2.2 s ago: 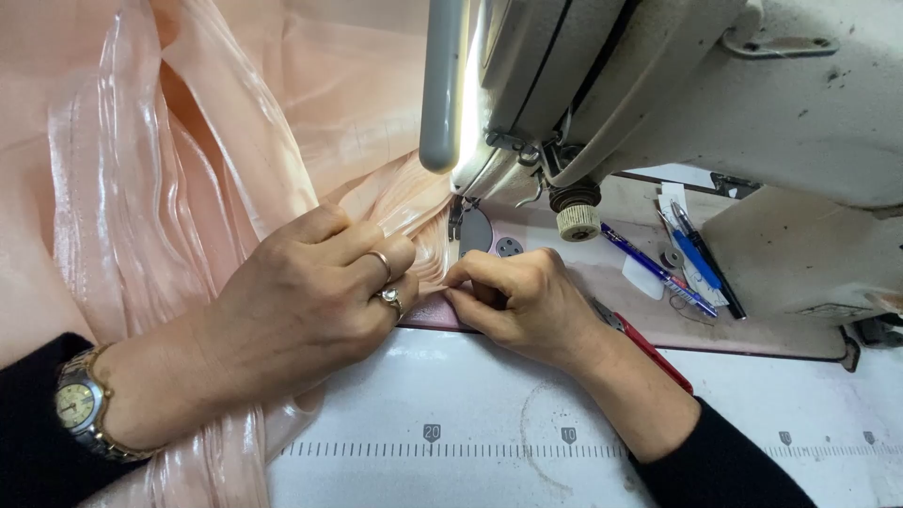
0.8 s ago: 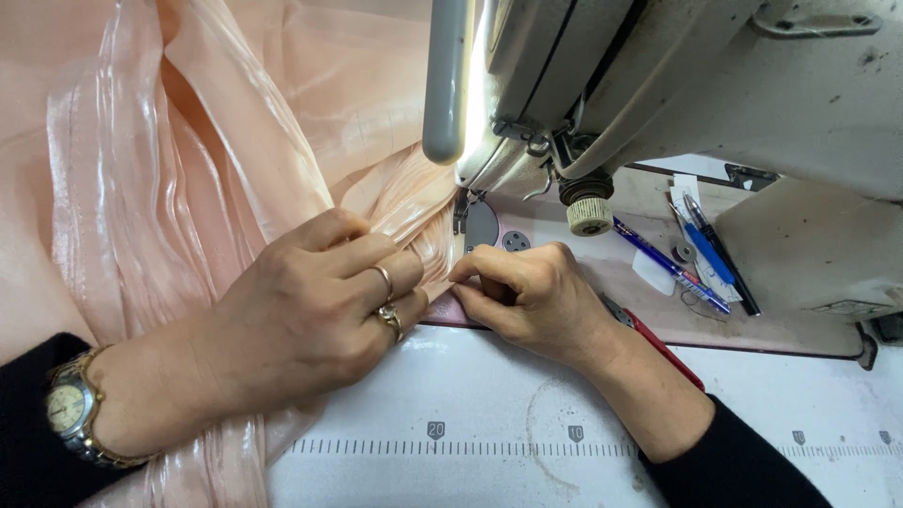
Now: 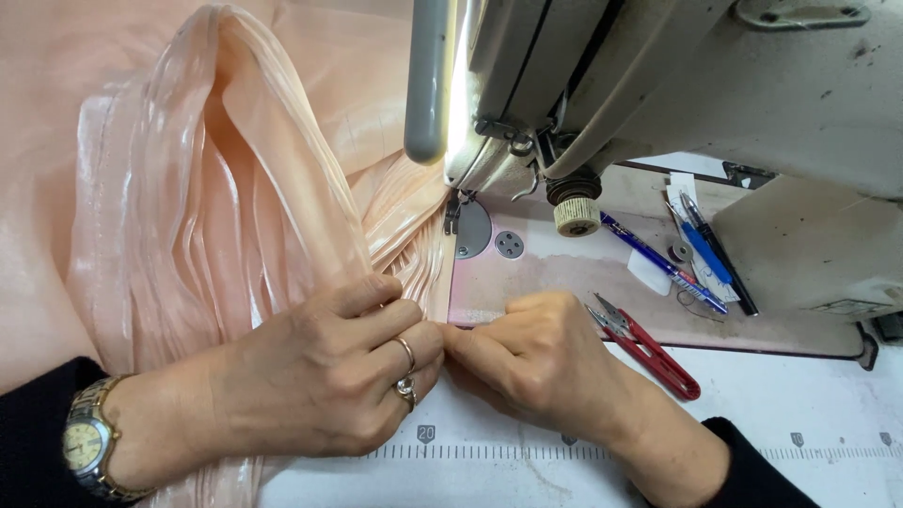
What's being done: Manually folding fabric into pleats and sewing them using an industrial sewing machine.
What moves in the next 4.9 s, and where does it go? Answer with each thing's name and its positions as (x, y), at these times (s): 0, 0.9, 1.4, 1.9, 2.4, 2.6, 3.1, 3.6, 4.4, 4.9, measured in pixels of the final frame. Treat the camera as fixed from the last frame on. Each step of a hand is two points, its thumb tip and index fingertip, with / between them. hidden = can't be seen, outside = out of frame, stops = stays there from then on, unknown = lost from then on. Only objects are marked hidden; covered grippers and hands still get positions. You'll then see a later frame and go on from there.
peach pleated sheer fabric: (233, 212) (235, 209) (241, 204) (247, 196) (246, 193) (247, 187) (244, 162) (175, 124) (138, 159) (120, 147)
left hand: (428, 349)/(394, 379) (430, 359)/(435, 296) (428, 356)/(453, 292) (427, 351)/(442, 283) (429, 334)/(445, 270) (432, 324)/(439, 263) (455, 319)/(423, 258) (403, 238)/(356, 215) (341, 228)/(366, 234) (345, 190)/(358, 220)
right hand: (455, 331)/(446, 337) (435, 353)/(456, 359) (433, 350)/(474, 366) (435, 346)/(483, 363) (440, 335)/(474, 348) (443, 324)/(479, 340) (445, 295)/(492, 318) (444, 298)/(450, 303) (443, 299)/(451, 302) (408, 395)/(398, 328)

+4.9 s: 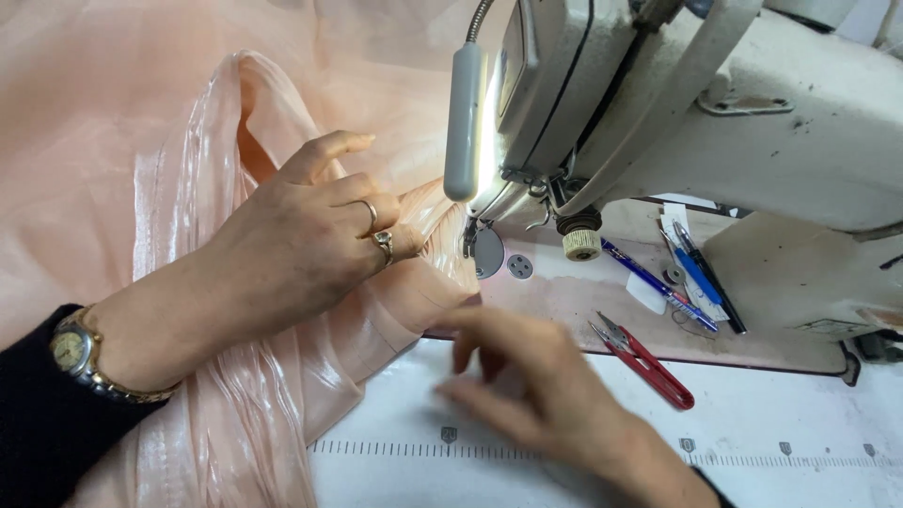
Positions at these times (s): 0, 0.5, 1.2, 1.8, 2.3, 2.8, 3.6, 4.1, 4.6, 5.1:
peach pleated sheer fabric: (219, 183) (200, 168) (225, 183) (215, 178) (212, 179) (213, 181) (213, 180) (247, 207) (245, 212) (269, 213)
left hand: (388, 217)/(397, 242) (425, 324)/(434, 343) (392, 328)/(336, 307) (379, 296)/(374, 281) (378, 285)/(388, 265) (383, 296)/(369, 279) (387, 288)/(381, 291) (412, 327)/(374, 350) (425, 336)/(386, 351) (435, 356)/(402, 378)
right hand: (439, 391)/(431, 333) outside/(89, 501) (459, 353)/(450, 324) (446, 301)/(448, 302) (444, 301)/(449, 307) (445, 299)/(452, 303) (445, 299)/(452, 303) (446, 307)/(447, 300) (433, 342)/(434, 324) (450, 354)/(487, 390)

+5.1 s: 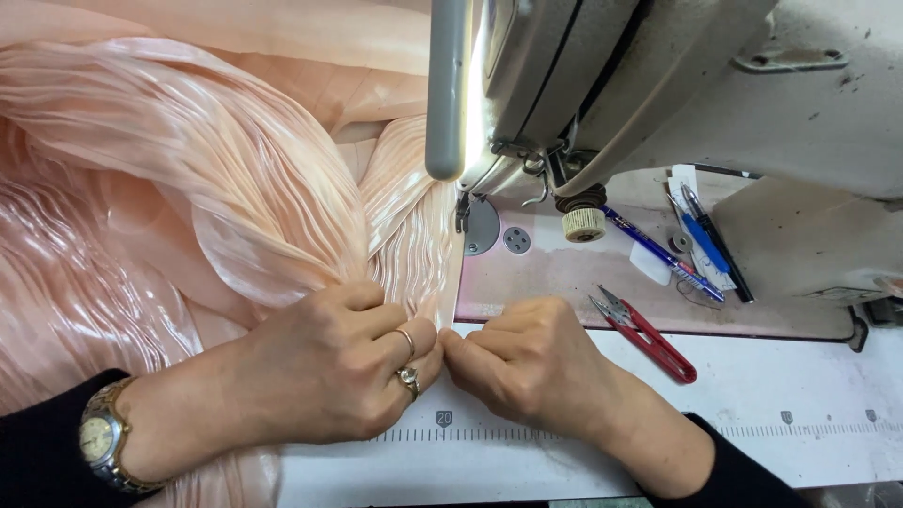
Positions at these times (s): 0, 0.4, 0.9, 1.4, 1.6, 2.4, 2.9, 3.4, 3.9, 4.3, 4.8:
peach pleated sheer fabric: (247, 195) (265, 178) (277, 179) (280, 179) (280, 176) (275, 175) (272, 173) (271, 169) (282, 156) (282, 150) (283, 148)
left hand: (437, 343)/(403, 365) (345, 405)/(411, 312) (428, 315)/(396, 323) (425, 305)/(449, 292) (429, 304)/(450, 291) (427, 313)/(460, 294) (426, 313)/(465, 292) (432, 305)/(464, 289) (438, 291)/(468, 272) (439, 290)/(468, 268) (440, 290)/(469, 265)
right hand: (452, 338)/(491, 374) (453, 348)/(498, 360) (450, 347)/(497, 363) (450, 344)/(503, 361) (449, 342)/(501, 359) (457, 341)/(512, 353) (461, 342)/(512, 356) (467, 340)/(518, 350) (468, 320)/(499, 335) (470, 316)/(490, 331) (467, 315)/(492, 328)

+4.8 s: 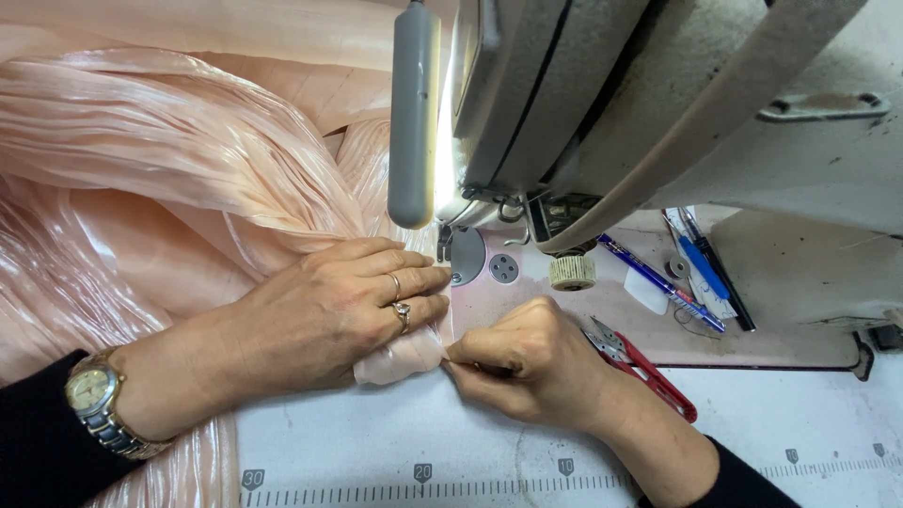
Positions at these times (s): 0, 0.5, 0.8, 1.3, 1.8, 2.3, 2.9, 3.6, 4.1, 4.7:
peach pleated sheer fabric: (233, 181) (238, 174) (238, 175) (234, 166) (231, 158) (236, 158) (222, 158) (215, 166) stops
left hand: (415, 333)/(447, 303) (430, 309)/(448, 301) (420, 308)/(446, 298) (411, 292)/(445, 289) (409, 292)/(447, 279) (410, 290)/(439, 285) (408, 287)/(436, 277) (378, 364)/(403, 311) (378, 361)/(418, 307) (375, 370)/(407, 317)
right hand: (444, 361)/(471, 375) (446, 352)/(468, 366) (444, 352)/(473, 368) (445, 339)/(460, 354) (442, 329)/(467, 351) (436, 327)/(472, 349) (435, 322)/(468, 343) (438, 322)/(451, 333) (432, 320)/(471, 348) (432, 326)/(484, 357)

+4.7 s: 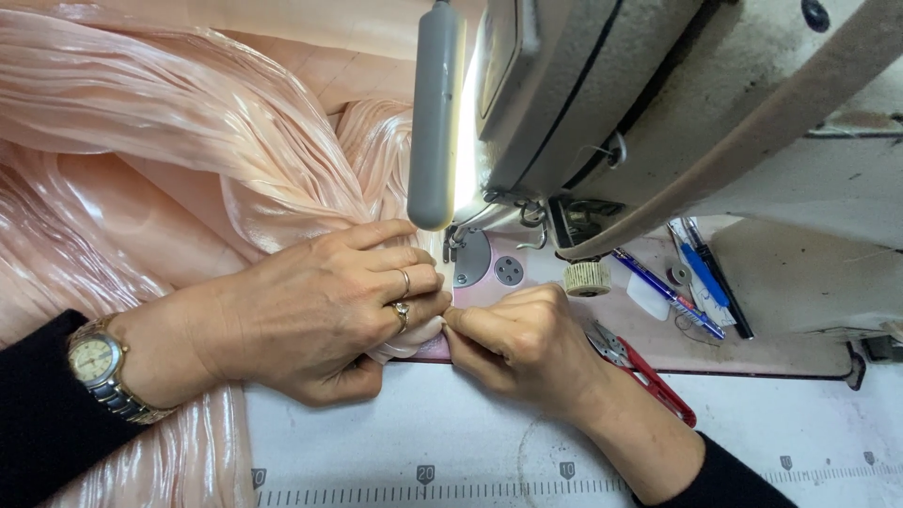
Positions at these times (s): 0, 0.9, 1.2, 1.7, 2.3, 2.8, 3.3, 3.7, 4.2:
peach pleated sheer fabric: (233, 158) (233, 144) (221, 134) (184, 124) (170, 130) (173, 136) (180, 162) (187, 167) (191, 169)
left hand: (386, 364)/(419, 312) (403, 330)/(447, 283) (433, 350)/(419, 271) (421, 250)/(371, 255) (376, 215)/(390, 230) (356, 221)/(350, 259) (428, 322)/(395, 291) (419, 314)/(389, 299) (445, 308)/(399, 302)
right hand: (443, 322)/(495, 353) (453, 294)/(493, 328) (459, 293)/(464, 305) (459, 296)/(463, 304) (459, 297)/(466, 307) (457, 299)/(465, 307) (459, 297)/(464, 306) (458, 296)/(464, 306) (457, 299)/(457, 304)

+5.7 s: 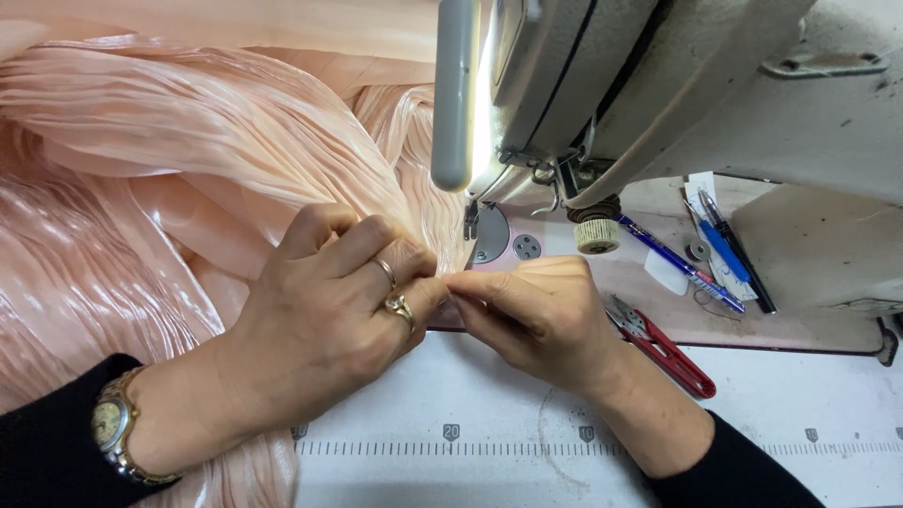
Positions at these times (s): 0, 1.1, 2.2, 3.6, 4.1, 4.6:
peach pleated sheer fabric: (240, 162) (281, 177) (298, 173) (283, 171) (277, 170) (275, 159)
left hand: (465, 288)/(435, 280) (437, 297)/(397, 322) (445, 319)/(440, 283) (412, 360)/(469, 288) (414, 348)/(467, 278) (422, 326)/(466, 259)
right hand: (448, 296)/(446, 277) (466, 330)/(474, 335) (465, 322)/(473, 331) (462, 328)/(500, 346) (466, 320)/(514, 342) (472, 303)/(497, 326)

